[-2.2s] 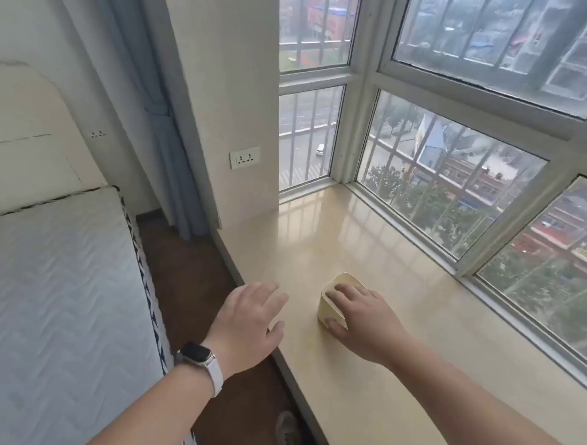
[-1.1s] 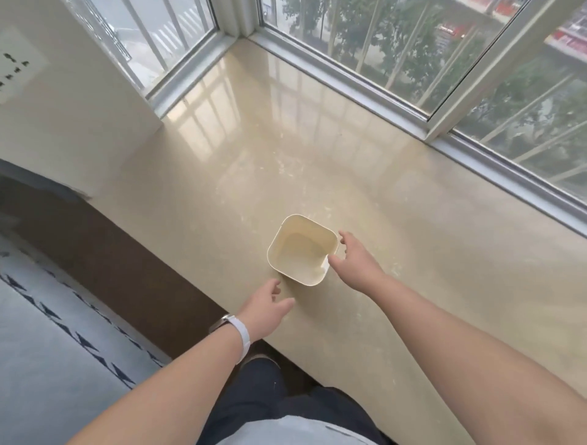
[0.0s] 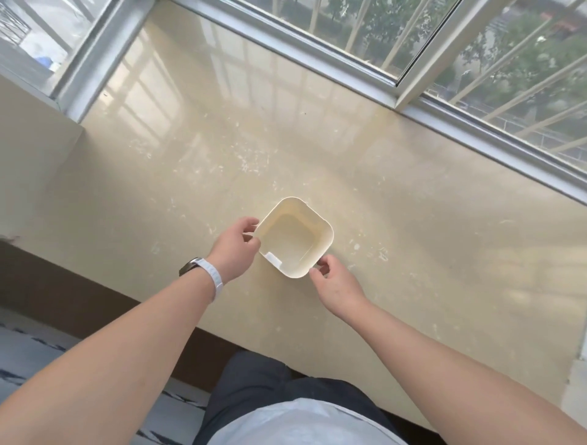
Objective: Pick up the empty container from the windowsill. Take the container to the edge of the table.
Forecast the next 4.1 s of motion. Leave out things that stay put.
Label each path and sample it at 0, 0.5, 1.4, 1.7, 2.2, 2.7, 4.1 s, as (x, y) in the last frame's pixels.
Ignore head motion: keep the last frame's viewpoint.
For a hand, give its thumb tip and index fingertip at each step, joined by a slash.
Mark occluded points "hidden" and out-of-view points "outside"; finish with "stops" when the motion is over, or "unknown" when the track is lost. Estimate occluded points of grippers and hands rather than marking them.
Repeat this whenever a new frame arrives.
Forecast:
cream square plastic container: (293, 238) (294, 242) (309, 241) (326, 268) (383, 382) outside outside
left hand: (253, 236)/(260, 223) (284, 267)/(283, 268) (289, 283)/(285, 270) (292, 315)/(284, 305) (332, 395)/(334, 382) outside outside
right hand: (309, 267)/(313, 265) (324, 241)/(326, 220) (372, 289)/(364, 265) (390, 348)/(385, 313) outside outside outside

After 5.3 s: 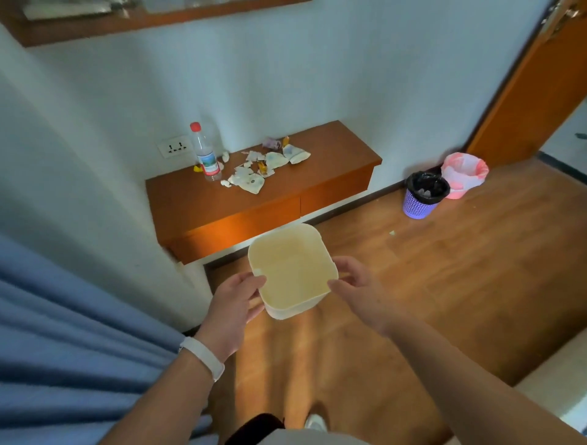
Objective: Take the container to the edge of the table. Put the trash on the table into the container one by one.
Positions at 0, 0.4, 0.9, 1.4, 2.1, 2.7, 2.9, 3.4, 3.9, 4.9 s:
cream square plastic container: (293, 270) (300, 218) (306, 150) (307, 129) (286, 126) (254, 141) (254, 144) (251, 132) (255, 134) (253, 141)
flattened paper cup with bear print: (296, 154) (296, 154) (296, 154) (296, 154) (296, 154) (296, 154) (292, 156) (299, 147) (274, 96) (255, 144)
left hand: (259, 278)/(263, 276) (274, 226)/(278, 225) (287, 160)/(288, 159) (292, 138)/(292, 136) (274, 137)/(276, 136) (244, 149)/(244, 150) (243, 151)/(244, 153) (240, 140)/(241, 141) (245, 140)/(245, 143) (244, 144)/(244, 148)
right hand: (329, 282)/(324, 263) (330, 225)/(326, 211) (328, 154)/(325, 144) (326, 127)/(323, 124) (302, 116)/(295, 117) (290, 151)/(286, 144) (294, 159)/(285, 147) (294, 144)/(292, 142) (273, 86)/(273, 89) (275, 144)/(272, 144)

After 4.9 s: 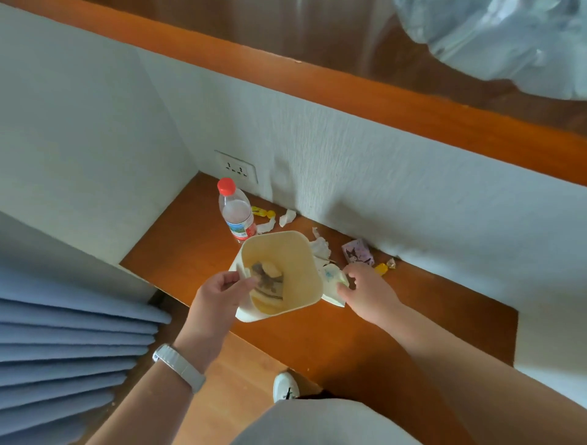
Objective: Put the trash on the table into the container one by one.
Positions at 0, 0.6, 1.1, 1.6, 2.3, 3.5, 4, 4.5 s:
cream square plastic container: (278, 275) (275, 270) (281, 276) (287, 281) (281, 281) (292, 273) (290, 280) (289, 278)
flattened paper cup with bear print: (267, 287) (267, 281) (270, 288) (275, 293) (268, 286) (276, 281) (282, 286) (272, 290)
flattened paper cup with green and blue print: (333, 284) (326, 293) (341, 283) (322, 265) (292, 288) (303, 280) (308, 299) (302, 285)
orange candy wrapper: (382, 268) (382, 268) (382, 268) (382, 268) (382, 268) (349, 257) (294, 265) (281, 284)
left hand: (252, 275)/(250, 276) (244, 274)/(245, 275) (249, 276)/(251, 276) (259, 277)/(258, 279) (254, 278)/(253, 280) (263, 270)/(263, 272) (265, 281)/(266, 282) (260, 283)/(261, 283)
right hand: (336, 281)/(342, 268) (330, 290)/(334, 266) (349, 276)/(351, 260) (335, 260)/(340, 243) (351, 279)/(357, 269) (347, 271)/(352, 261) (292, 272)/(299, 258) (328, 258)/(329, 245)

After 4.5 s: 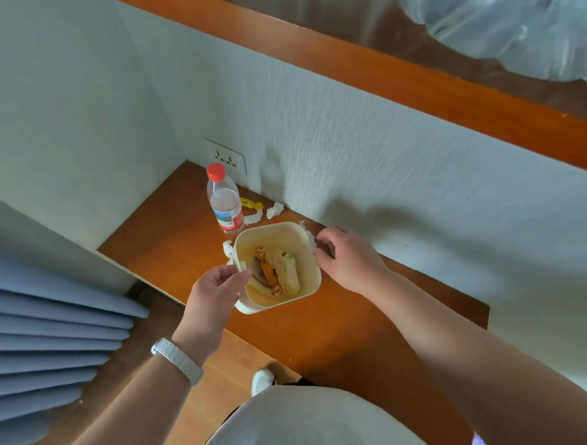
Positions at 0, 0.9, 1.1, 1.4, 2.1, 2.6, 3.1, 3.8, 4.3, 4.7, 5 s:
cream square plastic container: (276, 266) (279, 253) (276, 253) (272, 257) (250, 262) (240, 262) (236, 263) (253, 269) (240, 270) (246, 266) (241, 268)
flattened paper cup with bear print: (259, 277) (261, 263) (258, 264) (252, 269) (231, 267) (220, 270) (217, 271) hidden hidden hidden hidden
flattened paper cup with green and blue print: (288, 273) (290, 259) (286, 260) (284, 264) (262, 259) (254, 265) (250, 265) (265, 272) (257, 279) (258, 270) (254, 272)
orange candy wrapper: (268, 272) (274, 254) (269, 256) (261, 263) (239, 259) (232, 260) (228, 261) (241, 272) (227, 272) (231, 261) (231, 261)
purple cartoon packet: (341, 246) (336, 254) (329, 243) (312, 228) (256, 283) (245, 283) (241, 283) (251, 294) (239, 296) (243, 288) (240, 288)
small white tissue scrap: (305, 258) (305, 258) (305, 258) (305, 258) (305, 258) (305, 258) (308, 265) (287, 247) (254, 266) (241, 277) (237, 281)
left hand: (246, 269)/(247, 271) (248, 255)/(249, 256) (247, 254)/(246, 255) (243, 253)/(243, 258) (222, 260)/(223, 264) (207, 266)/(207, 268) (204, 270)/(204, 270) (220, 270)/(220, 272) (211, 273)/(211, 275) (214, 268)/(215, 270) (207, 272)/(208, 272)
right hand: (315, 247)/(317, 236) (339, 261)/(329, 253) (328, 252)/(330, 258) (312, 236)/(322, 246) (268, 267)/(267, 259) (310, 256)/(310, 245) (315, 259)/(318, 258) (296, 250)/(299, 252) (268, 268)/(271, 265) (287, 252)/(287, 247) (313, 254)/(315, 250)

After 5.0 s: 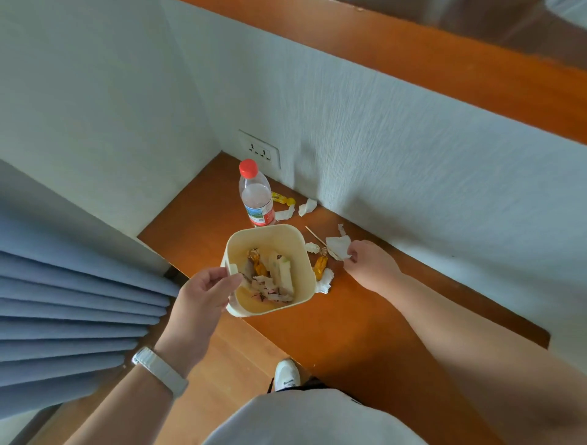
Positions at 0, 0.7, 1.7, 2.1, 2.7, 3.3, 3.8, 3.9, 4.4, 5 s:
cream square plastic container: (269, 270) (273, 269) (263, 274) (265, 267) (259, 262) (269, 262) (289, 286) (288, 288) (258, 313) (252, 324)
flattened paper cup with green and blue print: (283, 275) (286, 272) (277, 276) (280, 271) (271, 263) (283, 263) (310, 298) (305, 291) (274, 310) (269, 322)
orange candy wrapper: (259, 265) (262, 264) (250, 269) (253, 263) (247, 258) (256, 258) (279, 282) (279, 290) (250, 317) (244, 329)
purple cartoon packet: (267, 293) (273, 291) (261, 296) (265, 291) (259, 282) (271, 285) (295, 312) (292, 315) (266, 339) (261, 350)
small white tissue scrap: (264, 283) (268, 281) (256, 287) (260, 281) (254, 274) (264, 276) hidden hidden hidden hidden
thin wooden stick: (318, 238) (325, 246) (311, 280) hidden hidden hidden hidden hidden hidden hidden
white tissue piece with twisted tip: (338, 246) (338, 246) (338, 246) (338, 246) (340, 255) (337, 239) (285, 270) (269, 273) (235, 308) (229, 321)
left hand: (235, 272)/(236, 272) (239, 273)/(238, 272) (231, 273)/(232, 276) (235, 269)/(236, 272) (229, 267)/(229, 268) (236, 265)/(238, 268) (259, 286)/(259, 289) (252, 289)/(253, 293) (224, 332)/(225, 335) (220, 345)/(220, 348)
right hand: (346, 258)/(348, 254) (349, 261)/(350, 259) (333, 269)/(333, 267) (303, 282)/(306, 276) (341, 268)/(342, 244) (337, 243)/(336, 243) (292, 266)/(290, 247) (310, 260)/(306, 247) (332, 293)/(330, 276) (329, 287)/(330, 289)

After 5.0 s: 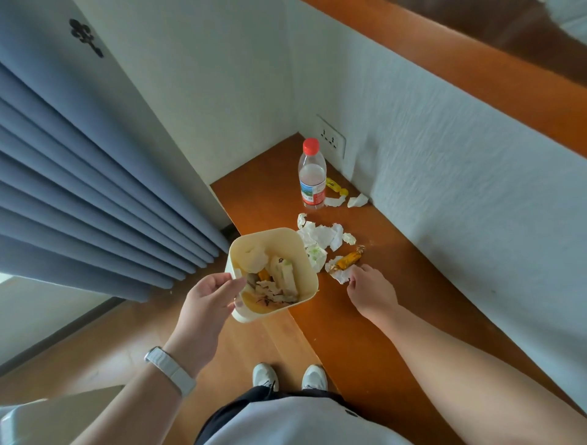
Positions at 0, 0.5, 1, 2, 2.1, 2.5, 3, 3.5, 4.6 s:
cream square plastic container: (271, 273) (271, 276) (282, 276) (265, 248) (264, 248) (274, 251) (285, 249) (281, 246) (260, 226)
flattened paper cup with green and blue print: (285, 277) (283, 279) (294, 280) (281, 256) (280, 255) (288, 259) (299, 257) (297, 254) (276, 232)
orange candy wrapper: (263, 274) (263, 277) (273, 277) (255, 250) (254, 250) (263, 253) (272, 247) (269, 246) (250, 227)
purple cartoon packet: (271, 296) (271, 299) (281, 301) (264, 271) (263, 271) (273, 274) (280, 271) (280, 267) (260, 247)
white tissue piece with twisted tip: (253, 260) (254, 261) (264, 262) (247, 233) (246, 233) (255, 237) (268, 231) (264, 229) (240, 210)
crumpled white tissue piece: (340, 273) (339, 276) (333, 250) (264, 243) (263, 242) (273, 246) (283, 243) (278, 241) (259, 224)
orange candy wrapper: (349, 261) (349, 261) (349, 261) (349, 261) (344, 269) (344, 267) (316, 225) (286, 220) (264, 204)
left hand: (242, 277)/(241, 281) (241, 278)/(239, 281) (253, 277)/(252, 279) (237, 248)/(237, 252) (236, 248)/(236, 252) (246, 253)/(245, 256) (261, 246)/(259, 249) (258, 245)/(256, 250) (229, 228)/(232, 232)
right hand: (352, 278)/(353, 280) (353, 274)/(349, 281) (336, 253)/(338, 251) (349, 277)/(343, 254) (355, 281)/(342, 259) (354, 273)/(353, 275) (325, 235)/(328, 231) (297, 226)/(300, 213) (343, 241)/(339, 229)

